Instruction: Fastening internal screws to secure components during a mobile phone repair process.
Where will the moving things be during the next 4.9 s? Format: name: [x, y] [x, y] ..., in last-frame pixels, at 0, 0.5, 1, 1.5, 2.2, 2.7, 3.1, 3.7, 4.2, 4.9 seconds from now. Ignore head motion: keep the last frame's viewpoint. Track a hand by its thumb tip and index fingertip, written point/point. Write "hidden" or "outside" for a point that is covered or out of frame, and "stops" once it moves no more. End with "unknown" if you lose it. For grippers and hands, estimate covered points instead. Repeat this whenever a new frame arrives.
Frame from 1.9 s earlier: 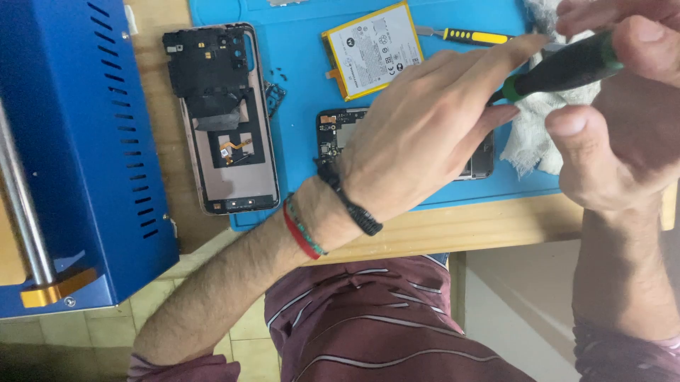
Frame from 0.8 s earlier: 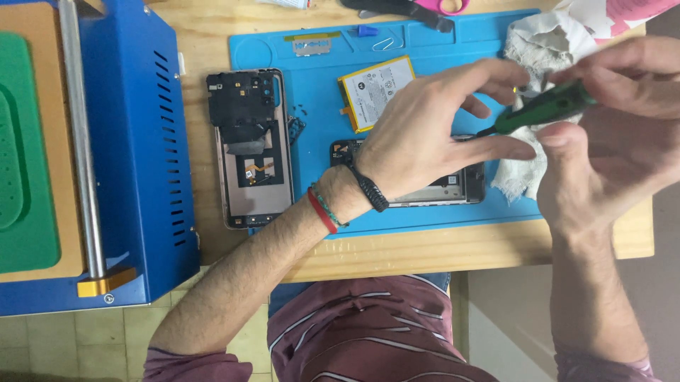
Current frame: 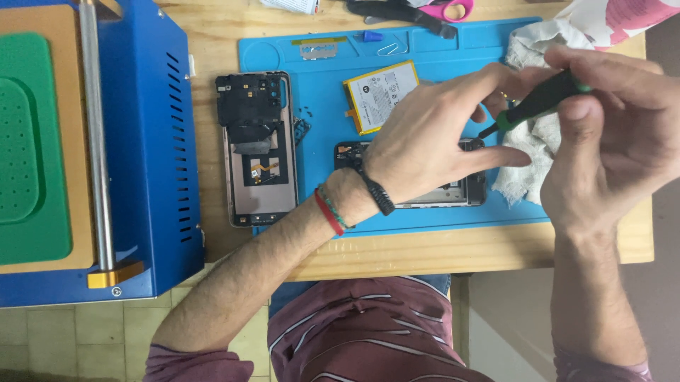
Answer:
green and black screwdriver: [537, 102] [551, 112] [538, 103] [539, 97] [547, 107] [540, 97] [574, 105] [579, 123] [584, 143] [581, 160]
left hand: [532, 168]/[519, 93] [416, 207]/[387, 133] [409, 208]/[378, 144] [411, 207]/[380, 142] [411, 207]/[380, 144] [412, 208]/[381, 145] [451, 192]/[418, 141] [377, 159]/[375, 173] [284, 157]/[277, 161] [436, 211]/[429, 144]
right hand: [582, 101]/[590, 68] [568, 110]/[599, 88] [605, 106]/[589, 48] [595, 99]/[591, 57] [578, 102]/[595, 67] [552, 107]/[604, 48] [630, 86]/[633, 53] [574, 125]/[598, 103] [637, 127]/[629, 103] [635, 143]/[625, 126]

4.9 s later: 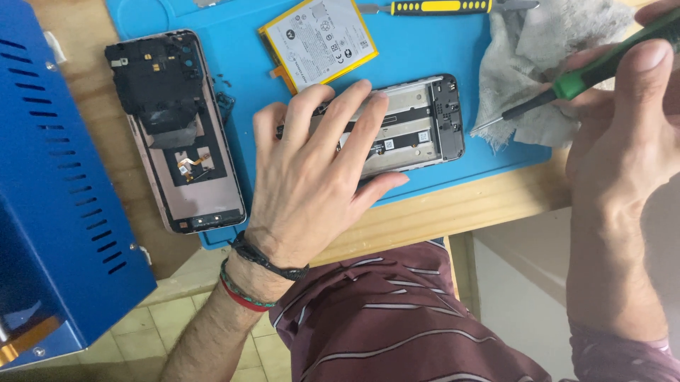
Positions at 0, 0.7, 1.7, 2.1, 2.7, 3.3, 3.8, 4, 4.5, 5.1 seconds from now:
green and black screwdriver: [579, 81] [570, 108] [554, 160] [550, 162] [546, 144] [542, 144] [549, 148] [551, 146] [543, 138] [561, 128]
left hand: [405, 177]/[377, 99] [404, 179]/[377, 98] [529, 177]/[540, 140] [537, 178]/[532, 151] [531, 180]/[528, 128] [528, 184]/[528, 140] [445, 140]/[447, 157] [440, 140]/[444, 159] [434, 139]/[444, 152] [396, 183]/[354, 93]
right hand: [655, 46]/[639, 21] [633, 89]/[618, 52] [594, 216]/[626, 164] [583, 181]/[632, 159] [636, 162]/[629, 115] [620, 151]/[614, 109] [619, 155]/[626, 106] [620, 149]/[632, 122] [656, 150]/[627, 86] [679, 134]/[640, 83]

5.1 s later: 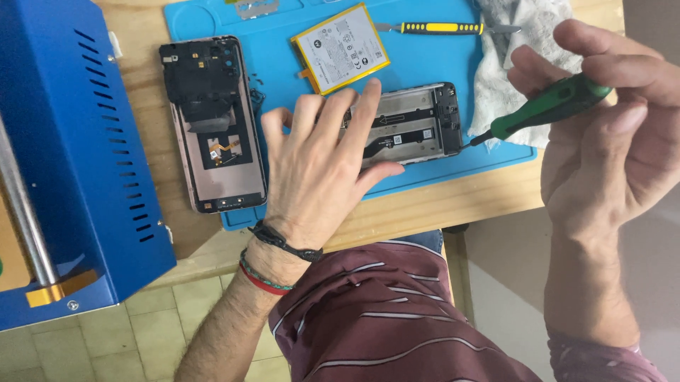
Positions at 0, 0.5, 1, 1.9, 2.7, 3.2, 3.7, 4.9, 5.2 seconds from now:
green and black screwdriver: [540, 109] [538, 105] [545, 113] [569, 102] [556, 94] [545, 104] [535, 115] [511, 133] [507, 133]
left hand: [402, 174]/[372, 87] [400, 176]/[374, 95] [401, 176]/[375, 99] [401, 178]/[383, 95] [305, 141]/[288, 164] [234, 147]/[228, 156] [364, 152]/[355, 144] [494, 159]/[500, 122] [505, 167]/[486, 126]
right hand: [624, 103]/[596, 74] [600, 99]/[597, 65] [587, 108]/[603, 64] [646, 88]/[644, 44] [605, 94]/[586, 77] [608, 78]/[593, 58] [587, 107]/[589, 64] [577, 134]/[555, 110] [577, 134]/[567, 112]

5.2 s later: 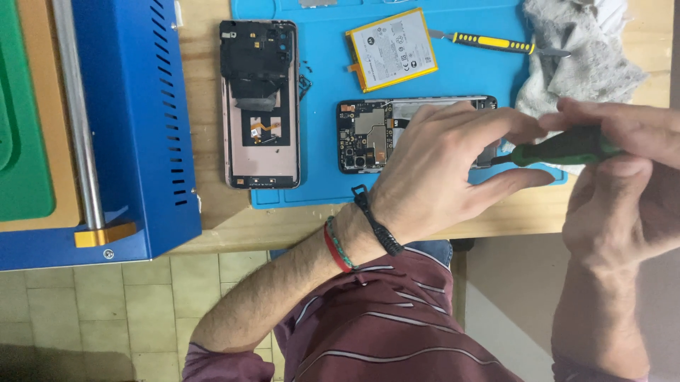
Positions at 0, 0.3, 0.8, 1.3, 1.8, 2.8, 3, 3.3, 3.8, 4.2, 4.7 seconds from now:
green and black screwdriver: [555, 150] [554, 151] [564, 156] [568, 138] [567, 129] [579, 139] [576, 129] [575, 130] [572, 127] [547, 139] [609, 142]
left hand: [550, 181]/[536, 139] [536, 184]/[542, 138] [457, 188]/[469, 174] [465, 208]/[461, 175] stops
right hand: [628, 159]/[619, 137] [610, 161]/[614, 138] [596, 168]/[609, 131] [642, 154]/[627, 107] [625, 137]/[637, 97] [628, 146]/[646, 110] [655, 133]/[649, 88] [656, 134]/[645, 89] [623, 133]/[639, 91] [609, 145]/[610, 107] [655, 138]/[649, 113]

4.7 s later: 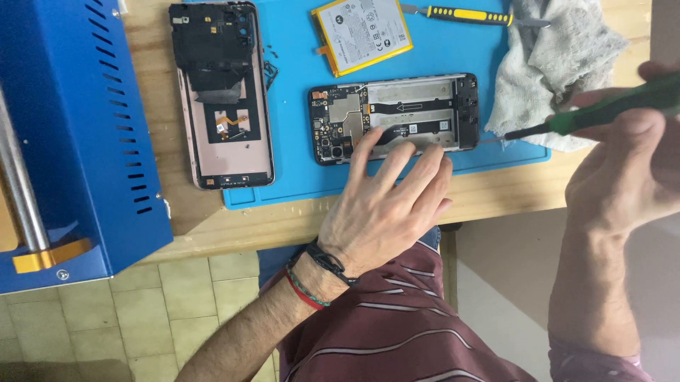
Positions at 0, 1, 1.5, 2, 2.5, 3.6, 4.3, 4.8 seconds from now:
green and black screwdriver: [590, 116] [571, 101] [574, 100] [566, 92] [569, 54] [514, 86] stops
yellow and black pry tool: [470, 15] [470, 15] [470, 15] [470, 15] [470, 15] [470, 15] [572, 37] [580, 148]
left hand: [447, 191]/[442, 164] [448, 189]/[443, 162] [447, 188]/[444, 163] [424, 132]/[418, 150] [229, 118]/[227, 135] [373, 149]/[362, 108] [435, 155]/[436, 82] [432, 165]/[429, 96]
right hand: [637, 109]/[629, 82] [616, 83]/[619, 62] [633, 82]/[629, 62] [638, 73]/[629, 48] [556, 54]/[573, 48] [523, 20]/[530, 15] [600, 37]/[587, 28] [510, 158]/[512, 151]

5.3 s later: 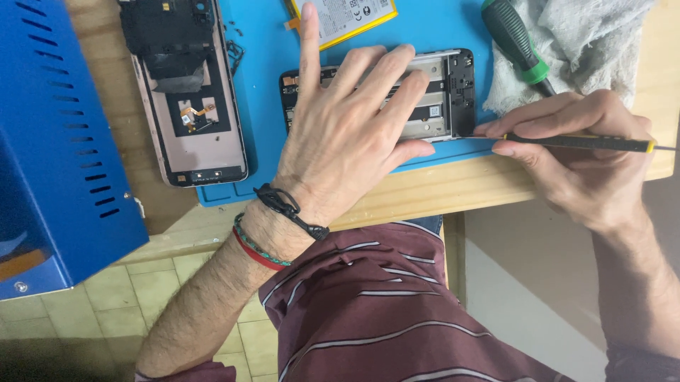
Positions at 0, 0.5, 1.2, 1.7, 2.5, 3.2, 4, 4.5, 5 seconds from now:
yellow and black pry tool: [577, 141] [574, 153] [558, 167] [558, 170] [491, 221] [567, 160] [560, 171] [556, 152] [539, 176]
left hand: [427, 152]/[415, 78] [425, 153]/[411, 82] [427, 157]/[409, 86] [429, 156]/[407, 90] [431, 145]/[426, 61] [424, 148]/[421, 59] [422, 150]/[417, 62] [423, 152]/[417, 69] [426, 147]/[419, 71]
right hand: [499, 151]/[532, 131] [491, 157]/[512, 142] [483, 160]/[488, 150] [481, 163]/[486, 149] [469, 169]/[480, 188] [496, 156]/[496, 153] [497, 160]/[484, 159] [482, 156]/[501, 150] [473, 169]/[475, 163]

